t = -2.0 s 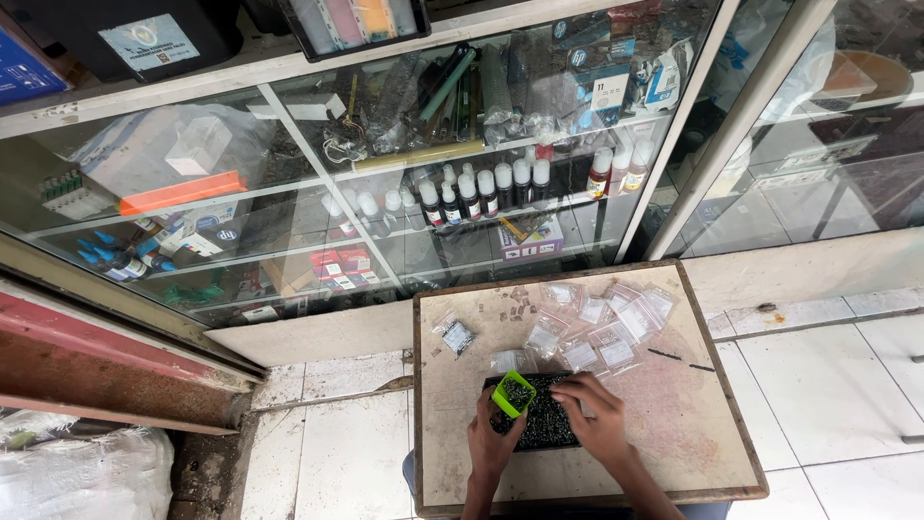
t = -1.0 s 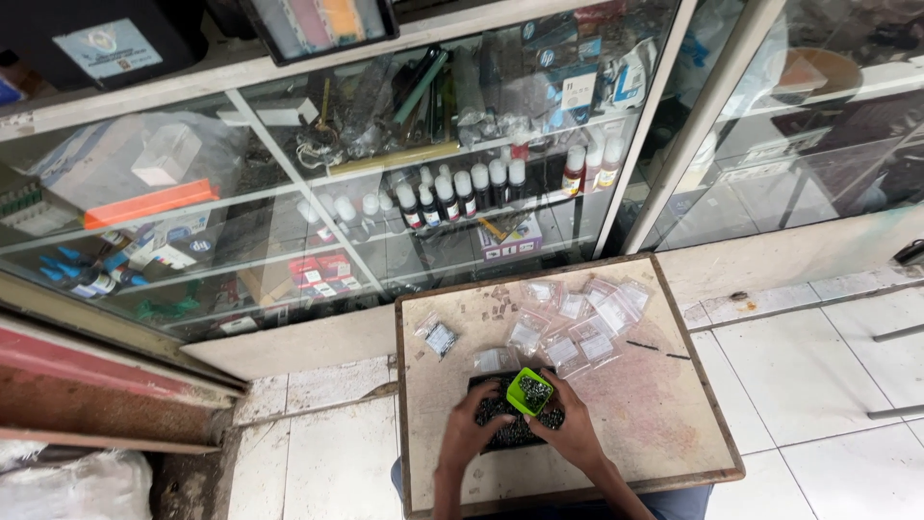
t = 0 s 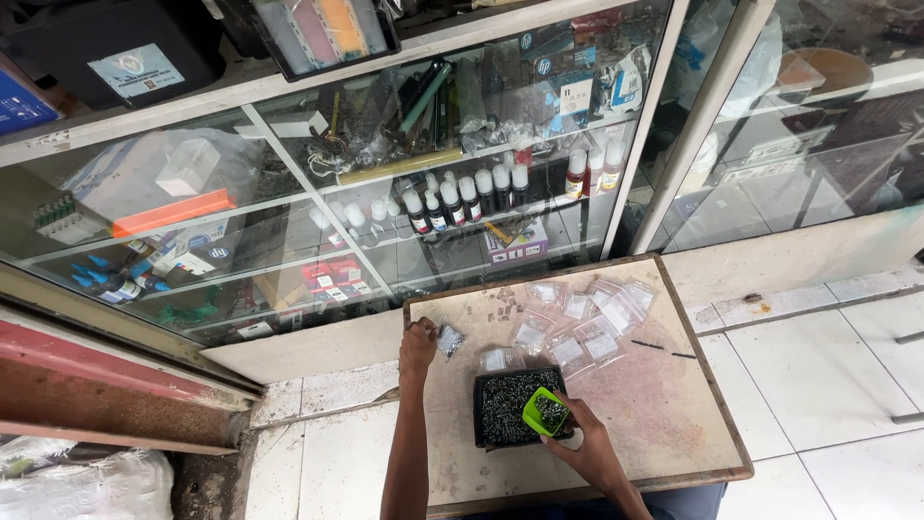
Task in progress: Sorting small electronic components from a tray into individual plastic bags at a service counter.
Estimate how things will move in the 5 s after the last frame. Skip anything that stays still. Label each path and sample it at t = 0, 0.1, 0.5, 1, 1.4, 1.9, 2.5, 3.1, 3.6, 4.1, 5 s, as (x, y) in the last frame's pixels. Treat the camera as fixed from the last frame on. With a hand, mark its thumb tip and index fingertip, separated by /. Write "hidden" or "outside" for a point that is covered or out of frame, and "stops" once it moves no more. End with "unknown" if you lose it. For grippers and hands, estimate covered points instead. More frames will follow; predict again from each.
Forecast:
small green plastic cup: (546, 412) (545, 412) (532, 408) (511, 407) (514, 417) (518, 431) (531, 447) (538, 429) (540, 375) (535, 371) (541, 362)
small clear zip bag of components: (448, 339) (448, 340) (456, 342) (493, 361) (511, 380) (514, 389) (518, 409) (511, 394) (511, 396) (516, 396) (522, 398)
left hand: (433, 330)/(435, 328) (441, 329)/(439, 330) (453, 335)/(452, 333) (491, 345)/(493, 347) (512, 379)/(515, 381) (514, 396)/(518, 393) (524, 438)/(537, 391) (543, 400)/(525, 385) (533, 388)/(521, 378) (534, 391)/(524, 378) (542, 391)/(531, 386)
right hand: (543, 436)/(553, 390) (542, 438)/(554, 387) (537, 439)/(529, 386) (522, 433)/(500, 387) (529, 443)/(512, 399) (535, 453)/(505, 412) (552, 471)/(514, 423) (557, 457)/(521, 403) (546, 408)/(539, 350) (543, 399)/(528, 348) (547, 390)/(543, 327)

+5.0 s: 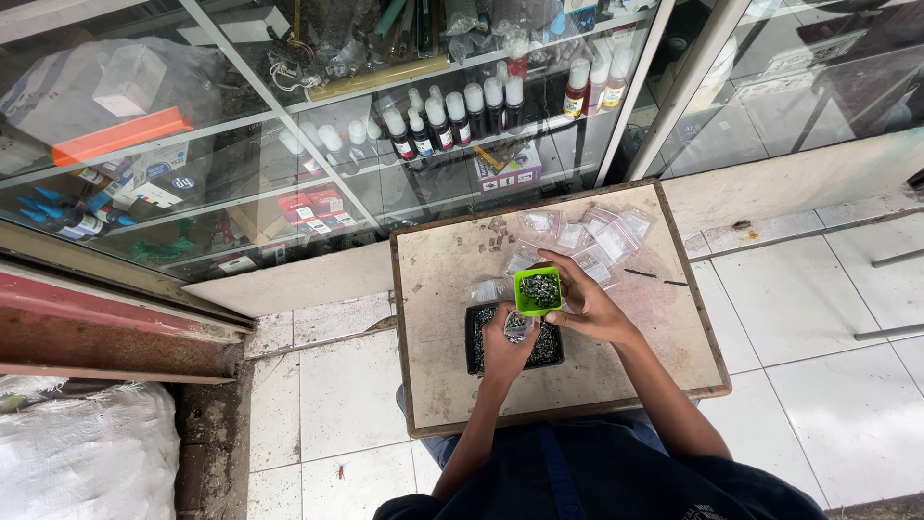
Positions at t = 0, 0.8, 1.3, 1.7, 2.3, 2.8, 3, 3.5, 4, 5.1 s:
small green plastic cup: (539, 290) (537, 296) (533, 300) (530, 303) (526, 310) stops
left hand: (537, 319)/(527, 315) (539, 319)/(529, 315) (543, 321)/(530, 317) (543, 322)/(530, 304) (543, 326)/(525, 296) stops
right hand: (543, 319)/(541, 254) (545, 320)/(538, 258) (544, 325)/(526, 271) (546, 327)/(520, 281) (545, 331)/(508, 294) (575, 333)/(501, 310) (574, 331)/(501, 309) (572, 332)/(498, 312) (572, 329)/(499, 311) (555, 333)/(499, 314)

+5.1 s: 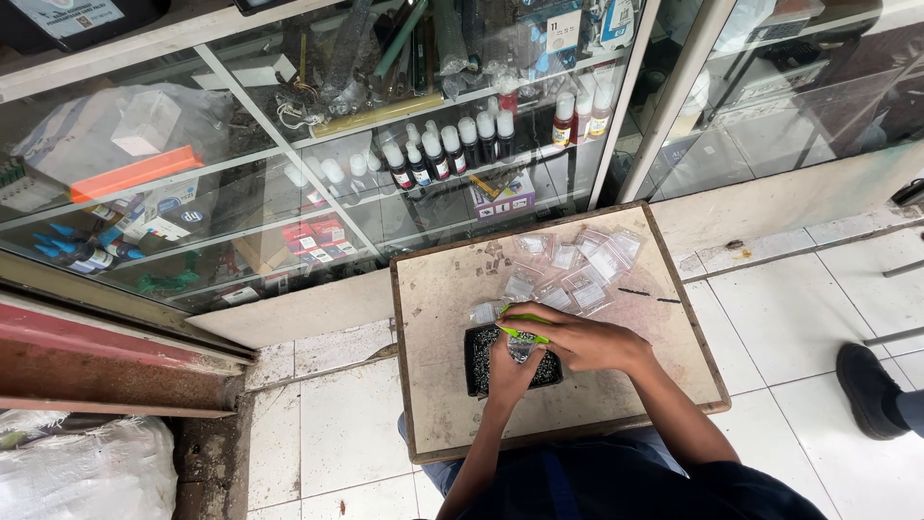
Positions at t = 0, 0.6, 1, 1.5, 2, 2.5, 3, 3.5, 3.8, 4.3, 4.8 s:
small green plastic cup: (523, 326) (520, 324) (516, 321) (510, 319) (509, 321) (513, 317) (512, 316) (522, 299) (552, 288) (572, 327) (574, 330)
small clear zip bag of components: (520, 348) (517, 347) (518, 347) (515, 348) (513, 350) (514, 347) (513, 347) (510, 335) (498, 334) (456, 346) (471, 350)
left hand: (540, 344)/(519, 314) (542, 343)/(521, 313) (541, 343)/(525, 317) (537, 343)/(532, 336) (535, 339)/(530, 331) (535, 336)/(528, 315) (534, 330)/(527, 311) (529, 325)/(521, 322) (519, 324)/(507, 325) (472, 333)/(460, 335) (486, 339)/(475, 338)
right hand: (552, 347)/(496, 331) (560, 345)/(496, 337) (554, 346)/(495, 341) (552, 341)/(494, 344) (546, 344)/(496, 349) (552, 340)/(501, 344) (551, 339)/(500, 345) (552, 329)/(508, 317) (553, 317)/(554, 269) (562, 344)/(574, 312) (515, 350)/(509, 343)

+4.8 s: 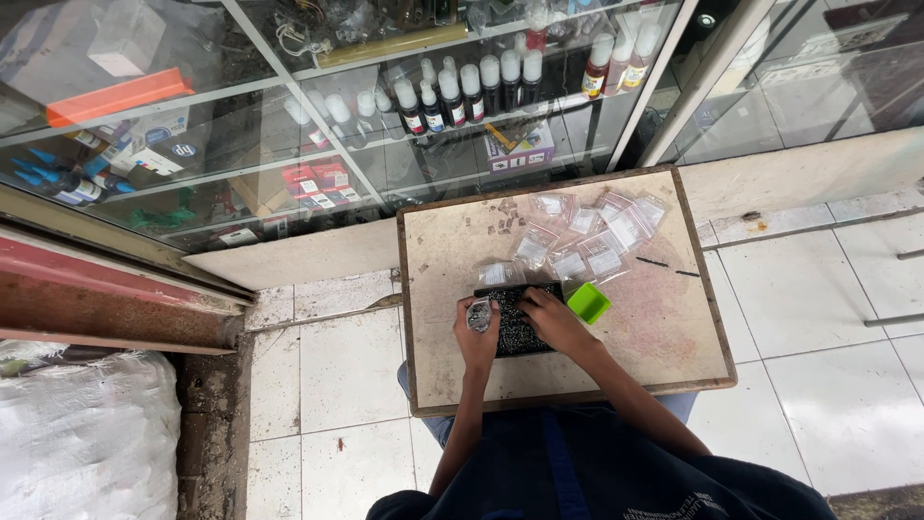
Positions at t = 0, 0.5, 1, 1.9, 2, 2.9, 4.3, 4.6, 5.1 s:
small clear zip bag of components: (478, 313) (482, 315) (481, 317) (485, 316) (488, 319) (519, 320) (542, 312) (544, 310) (542, 318)
left hand: (494, 303)/(483, 302) (496, 305)/(487, 303) (493, 306)/(482, 304) (497, 305)/(488, 304) (502, 305)/(492, 303) (545, 321)/(531, 294) (527, 300)/(535, 302) (535, 300)/(539, 293) (534, 302)/(538, 308)
right hand: (522, 316)/(516, 308) (524, 300)/(517, 300) (507, 291)/(500, 293) (508, 303)/(505, 301) (497, 310)/(490, 308) (521, 309)/(519, 312) (546, 299)/(544, 304) (550, 296)/(545, 303) (541, 305)/(544, 306)

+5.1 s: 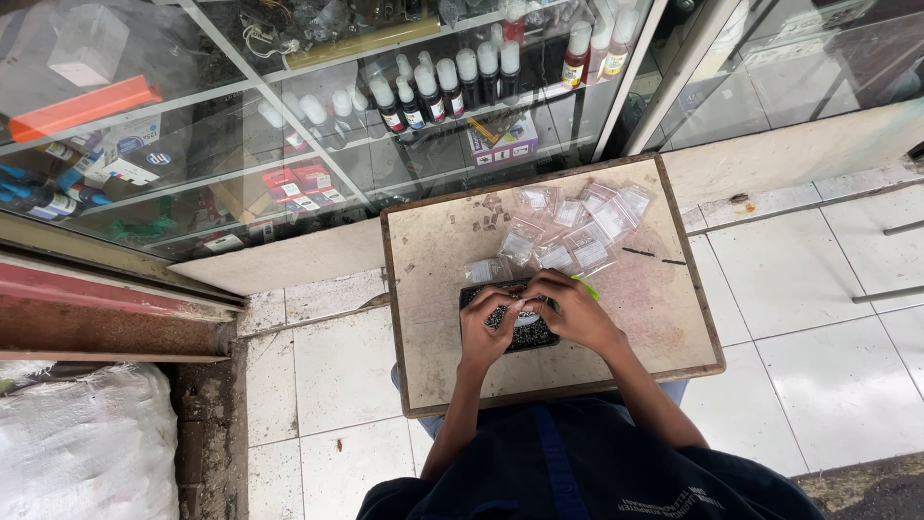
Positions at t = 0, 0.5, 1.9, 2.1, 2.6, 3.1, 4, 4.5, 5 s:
small clear zip bag of components: (525, 315) (529, 310) (517, 304) (518, 305) (467, 263) (435, 241) stops
left hand: (518, 299)/(522, 304) (523, 296)/(524, 297) (505, 293)/(507, 302) (505, 294)/(504, 304) (456, 254)/(455, 263) (416, 223)/(418, 229) (448, 276)/(441, 266) (507, 315)/(504, 313) (521, 310)/(525, 302)
right hand: (525, 301)/(527, 302) (530, 290)/(530, 300) (517, 288)/(522, 296) (517, 288)/(523, 298) (661, 454)/(604, 415) outside (518, 319)/(516, 309) (534, 311)/(523, 309) (525, 304)/(524, 302)

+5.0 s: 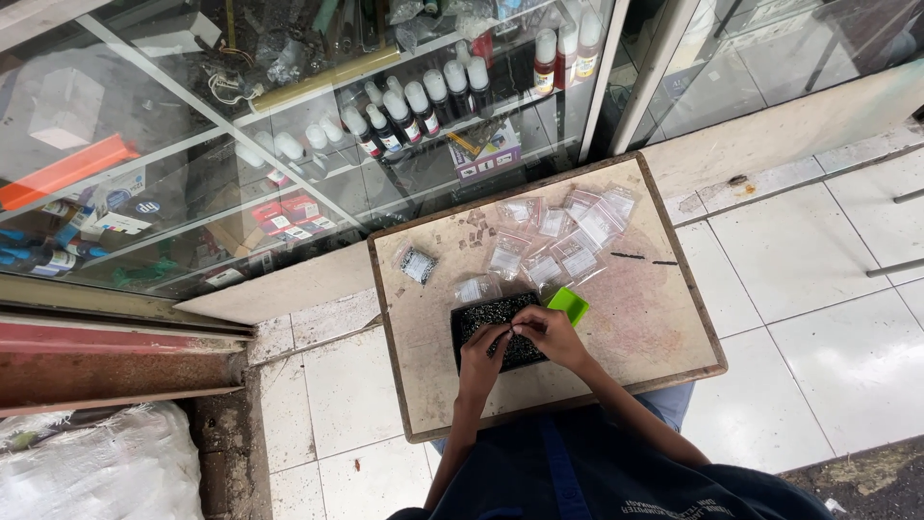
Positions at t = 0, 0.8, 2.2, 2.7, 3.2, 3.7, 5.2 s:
small green plastic cup: (569, 306) (556, 308) (503, 362) (502, 365) (490, 345) (495, 338) (479, 335)
left hand: (508, 333)/(512, 324) (487, 326)/(494, 315) (496, 330)/(512, 327) (493, 334)/(502, 326) (479, 324)/(488, 316) (519, 355)/(493, 315) (506, 342)/(472, 314)
right hand: (513, 326)/(511, 325) (566, 308)/(560, 290) (506, 331)/(497, 318) (507, 331)/(501, 324) (512, 338)/(508, 335) (528, 326)/(530, 322) (507, 348)/(507, 350)

